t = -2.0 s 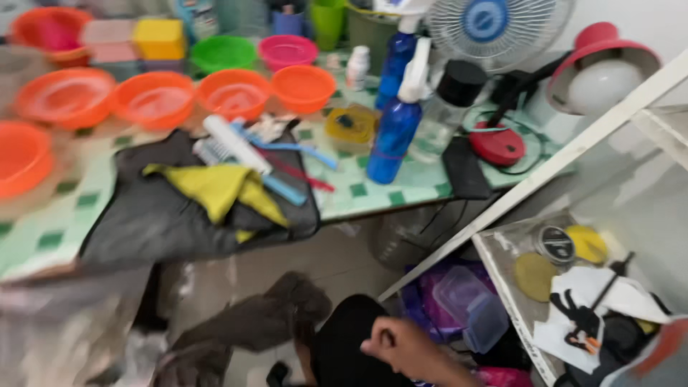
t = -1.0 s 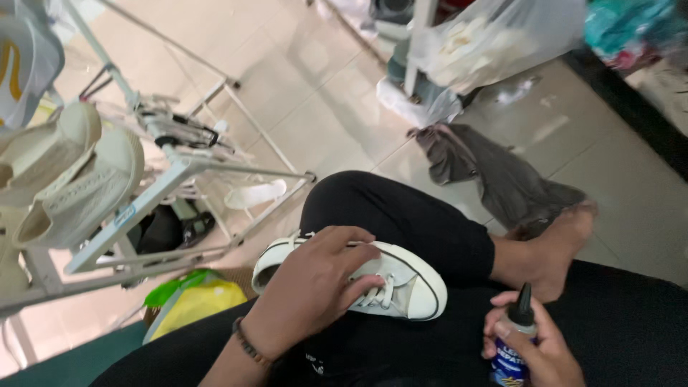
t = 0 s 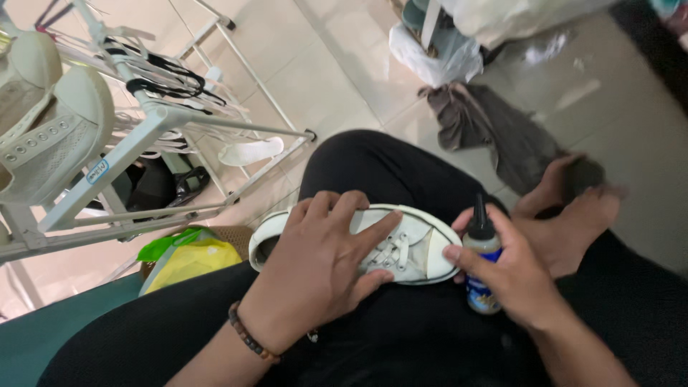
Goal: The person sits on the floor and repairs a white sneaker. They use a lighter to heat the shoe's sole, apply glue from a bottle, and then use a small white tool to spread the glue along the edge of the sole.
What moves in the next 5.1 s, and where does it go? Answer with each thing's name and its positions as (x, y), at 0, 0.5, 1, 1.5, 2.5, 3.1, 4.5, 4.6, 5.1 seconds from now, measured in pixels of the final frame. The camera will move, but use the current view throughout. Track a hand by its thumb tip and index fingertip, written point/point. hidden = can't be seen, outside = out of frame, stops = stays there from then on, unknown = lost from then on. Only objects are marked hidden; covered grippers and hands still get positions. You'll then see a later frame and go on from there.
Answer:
white canvas sneaker: (358, 244) (363, 241) (356, 244) (349, 249) (366, 261) (366, 261) (366, 261) (366, 261) (343, 268)
glue bottle with blue label: (483, 267) (482, 269) (481, 268) (475, 270) (487, 343) (544, 303) (596, 300) (575, 304) (627, 281)
left hand: (389, 286)/(397, 225) (395, 284)/(399, 231) (392, 288)/(404, 233) (395, 294)/(407, 242) (466, 344)/(461, 339) (569, 278)/(485, 275) (667, 368)/(650, 294) (637, 353)/(618, 292) (397, 301)/(397, 229)
right hand: (446, 255)/(456, 237) (447, 257)/(459, 238) (446, 256)/(457, 237) (439, 260)/(452, 241) (442, 349)/(450, 349) (513, 295)/(512, 292) (546, 334)/(619, 286) (550, 354)/(600, 276) (679, 315)/(630, 251)

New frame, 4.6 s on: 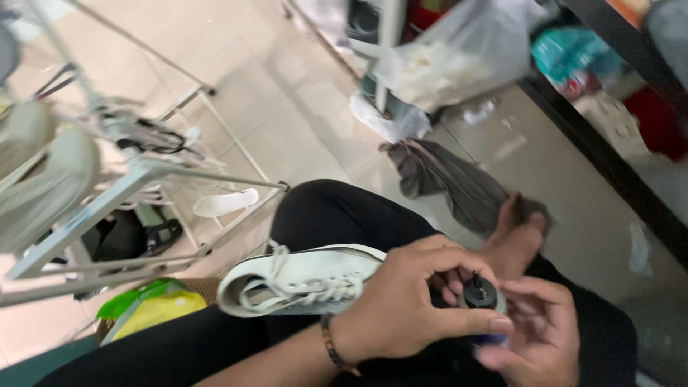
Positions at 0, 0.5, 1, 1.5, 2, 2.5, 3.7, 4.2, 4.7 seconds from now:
white canvas sneaker: (314, 281) (299, 286) (305, 282) stops
glue bottle with blue label: (484, 309) (514, 286) (441, 274) (400, 290) (394, 289) (400, 284) (416, 300) (421, 305) (411, 301)
left hand: (502, 326)/(494, 287) (346, 316)/(344, 255) (340, 319)/(333, 259) (347, 317)/(325, 275) (346, 317)/(326, 276) (345, 319)/(326, 276) (346, 321)/(327, 274) (341, 309)/(329, 281) (341, 313)/(331, 279)
right hand: (480, 361)/(513, 292) (543, 305)/(517, 264) (434, 291)/(449, 258) (379, 312)/(397, 268) (378, 309)/(395, 268) (381, 303)/(397, 263) (398, 325)/(419, 279) (401, 329)/(424, 283) (391, 325)/(412, 280)

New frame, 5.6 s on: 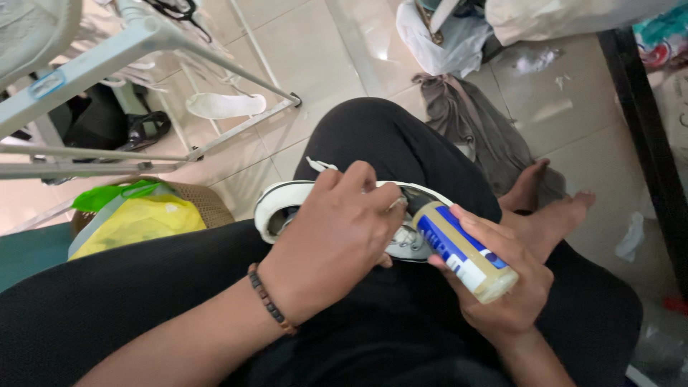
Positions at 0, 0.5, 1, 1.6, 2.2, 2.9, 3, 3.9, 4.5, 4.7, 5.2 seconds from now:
glue bottle with blue label: (460, 248) (501, 248) (548, 251) (477, 248) (492, 253) (534, 250) (537, 252) (557, 255) (569, 249) (579, 247) (629, 246)
left hand: (384, 269)/(385, 228) (384, 273)/(386, 224) (385, 274)/(387, 220) (386, 272)/(388, 219) (386, 273)/(386, 223) (386, 271)/(385, 221) (386, 272)/(386, 221) (385, 273)/(390, 213) (406, 278)/(418, 207) (409, 273)/(406, 217) (418, 281)/(401, 227)
right hand: (429, 268)/(465, 227) (468, 271)/(505, 225) (535, 278)/(552, 229) (443, 268)/(485, 223) (459, 272)/(493, 227) (516, 275)/(538, 225) (524, 280)/(544, 228) (554, 284)/(558, 226) (574, 279)/(566, 220) (583, 278)/(575, 220) (650, 280)/(623, 215)

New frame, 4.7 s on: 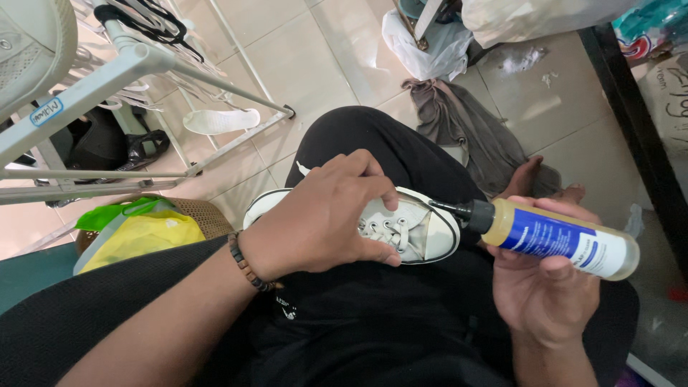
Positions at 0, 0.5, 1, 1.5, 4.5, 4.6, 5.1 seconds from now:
glue bottle with blue label: (554, 236) (595, 232) (654, 225) outside outside stops
left hand: (397, 272)/(392, 218) (404, 277)/(385, 227) (512, 228)/(513, 173) (538, 72)/(553, 23) outside outside unknown
right hand: (556, 265)/(550, 211) (619, 263)/(596, 204) outside/(656, 207) outside outside outside outside

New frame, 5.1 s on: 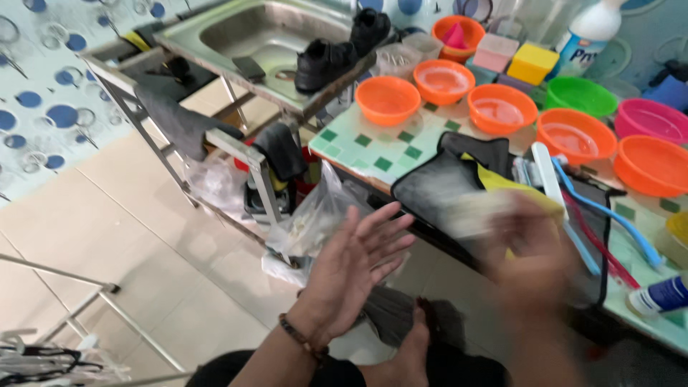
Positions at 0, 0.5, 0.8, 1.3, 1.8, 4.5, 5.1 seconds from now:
crumpled white tissue: (473, 213) (383, 194) (374, 211) (382, 213) (468, 157) (468, 157) hidden
flat white spreading tool: hidden hidden hidden hidden hidden (444, 237) outside
left hand: (355, 212)/(402, 216) (344, 244)/(389, 216) (350, 252)/(385, 222) (325, 244)/(395, 234) (276, 256)/(257, 272) outside outside
right hand: (493, 224)/(501, 219) (405, 225)/(392, 206) (397, 235)/(393, 223) (397, 237)/(389, 222) (547, 160)/(544, 150) (448, 295)/(443, 299) outside

